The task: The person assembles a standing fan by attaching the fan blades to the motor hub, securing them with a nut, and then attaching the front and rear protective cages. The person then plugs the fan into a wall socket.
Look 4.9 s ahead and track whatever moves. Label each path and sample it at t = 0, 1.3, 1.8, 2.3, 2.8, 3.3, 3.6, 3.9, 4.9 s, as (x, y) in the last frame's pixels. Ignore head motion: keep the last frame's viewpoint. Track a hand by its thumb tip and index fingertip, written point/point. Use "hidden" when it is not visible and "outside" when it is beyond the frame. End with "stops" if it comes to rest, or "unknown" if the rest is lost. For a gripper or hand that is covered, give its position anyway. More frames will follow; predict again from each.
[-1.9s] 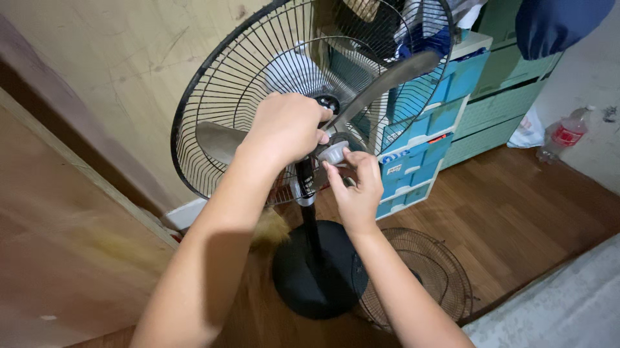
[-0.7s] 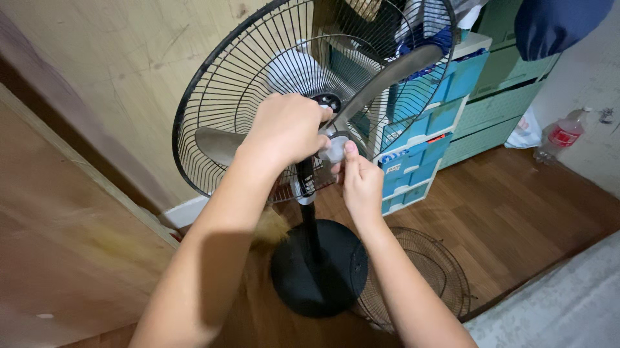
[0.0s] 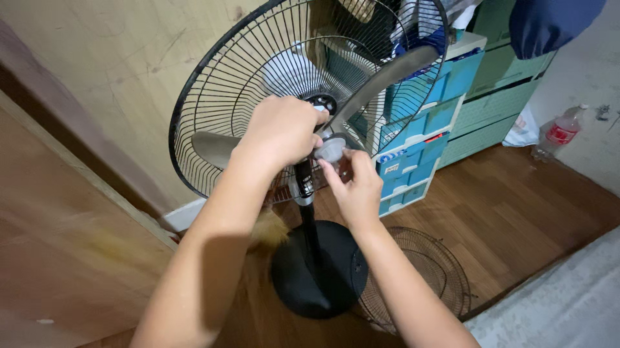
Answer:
left hand: (321, 145)/(325, 119) (320, 143)/(325, 119) (319, 143)/(324, 119) (309, 134)/(307, 104) (231, 171)/(215, 160) (258, 141)/(253, 141) stops
right hand: (322, 161)/(342, 154) (323, 160)/(343, 154) (323, 162)/(341, 151) (321, 156)/(341, 152) (339, 146)/(335, 164) (335, 147)/(333, 160) (319, 168)/(343, 147) (327, 155)/(341, 166) (320, 162)/(338, 150)

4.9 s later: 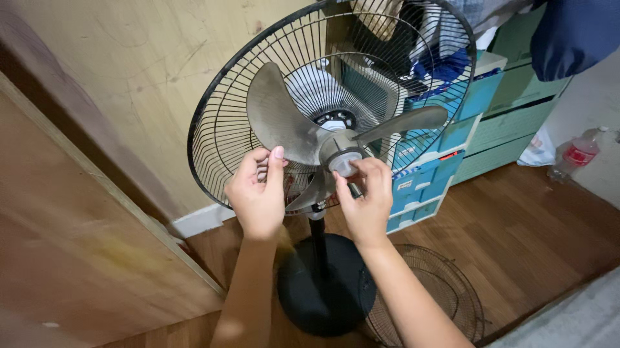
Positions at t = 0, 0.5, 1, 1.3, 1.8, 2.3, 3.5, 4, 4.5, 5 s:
left hand: (278, 150)/(276, 153) (321, 171)/(305, 162) (330, 171)/(318, 159) (330, 169)/(313, 163) (326, 170)/(310, 165) (331, 173)/(314, 156) (326, 172)/(315, 156) (326, 173)/(311, 157) (331, 172)/(317, 149) (331, 172)/(316, 145)
right hand: (337, 174)/(355, 164) (362, 154)/(346, 183) (367, 156)/(345, 187) (350, 169)/(358, 169) (343, 170)/(357, 173) (347, 161)/(351, 179) (340, 176)/(359, 165) (357, 154)/(343, 176) (349, 188)/(361, 170) (362, 177)/(339, 162)

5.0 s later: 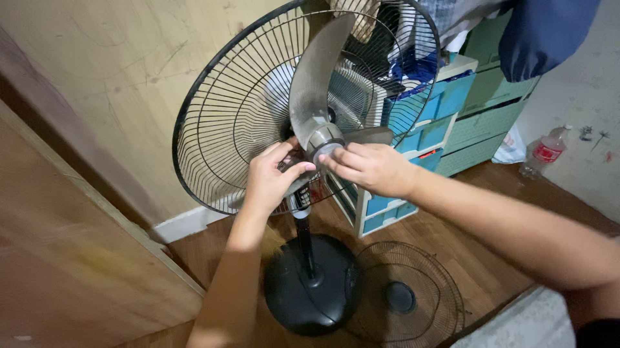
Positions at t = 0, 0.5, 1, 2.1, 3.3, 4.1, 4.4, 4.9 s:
translucent white plastic blade nut: (328, 155) (332, 155) (327, 152) (330, 152) (331, 181) (332, 152) stops
right hand: (344, 172)/(321, 158) (323, 164)/(345, 159) (345, 141)/(329, 178) (343, 148)/(341, 177) (347, 190)/(338, 175) (332, 168)/(341, 150) (333, 163)/(345, 150) (350, 147)/(342, 167)

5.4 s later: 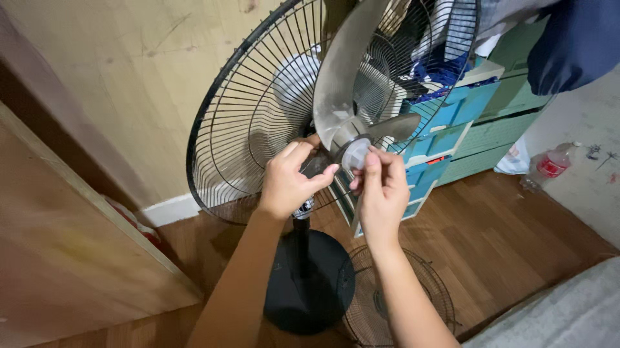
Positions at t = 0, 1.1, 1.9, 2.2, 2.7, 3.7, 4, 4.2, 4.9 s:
left hand: (335, 169)/(320, 144) (333, 164)/(317, 139) (330, 158)/(317, 131) (331, 159)/(318, 135) (330, 159)/(325, 125) (334, 166)/(317, 145) stops
right hand: (369, 158)/(370, 153) (346, 158)/(373, 164) (355, 139)/(351, 170) (356, 141)/(349, 169) (354, 147)/(349, 171) (353, 169)/(369, 152) (350, 169)/(369, 154) (351, 174)/(368, 158) (356, 177)/(374, 164)

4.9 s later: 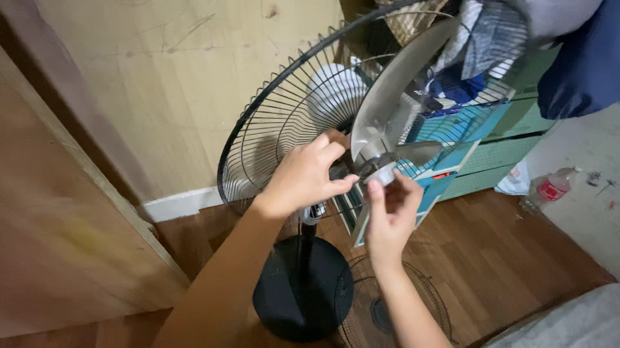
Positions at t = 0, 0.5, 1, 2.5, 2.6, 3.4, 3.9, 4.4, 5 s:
right hand: (374, 187)/(392, 176) (377, 193)/(402, 179) (371, 191)/(391, 175) (373, 187)/(392, 170) (373, 187)/(391, 170) (391, 196)/(372, 185) (396, 202)/(376, 191) (375, 187)/(413, 175) (370, 191)/(376, 176)

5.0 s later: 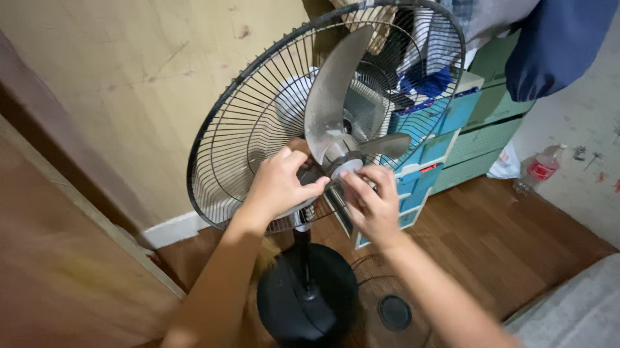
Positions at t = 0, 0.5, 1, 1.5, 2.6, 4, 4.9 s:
gray three-blade fan propeller: (339, 153) (338, 152) (331, 149) (327, 151) (329, 152) (327, 152) (326, 147)
translucent white plastic blade nut: (347, 170) (344, 169) (339, 166) (335, 168) (337, 168) (333, 168) (332, 161)
left hand: (326, 184)/(309, 163) (327, 181)/(308, 166) (319, 180)/(302, 159) (315, 180)/(304, 155) stops
right hand: (344, 189)/(345, 175) (373, 197)/(360, 188) (366, 188)/(388, 173) (331, 187)/(334, 174) (326, 195)/(329, 177) (330, 178)/(339, 169) (326, 177)/(336, 159)

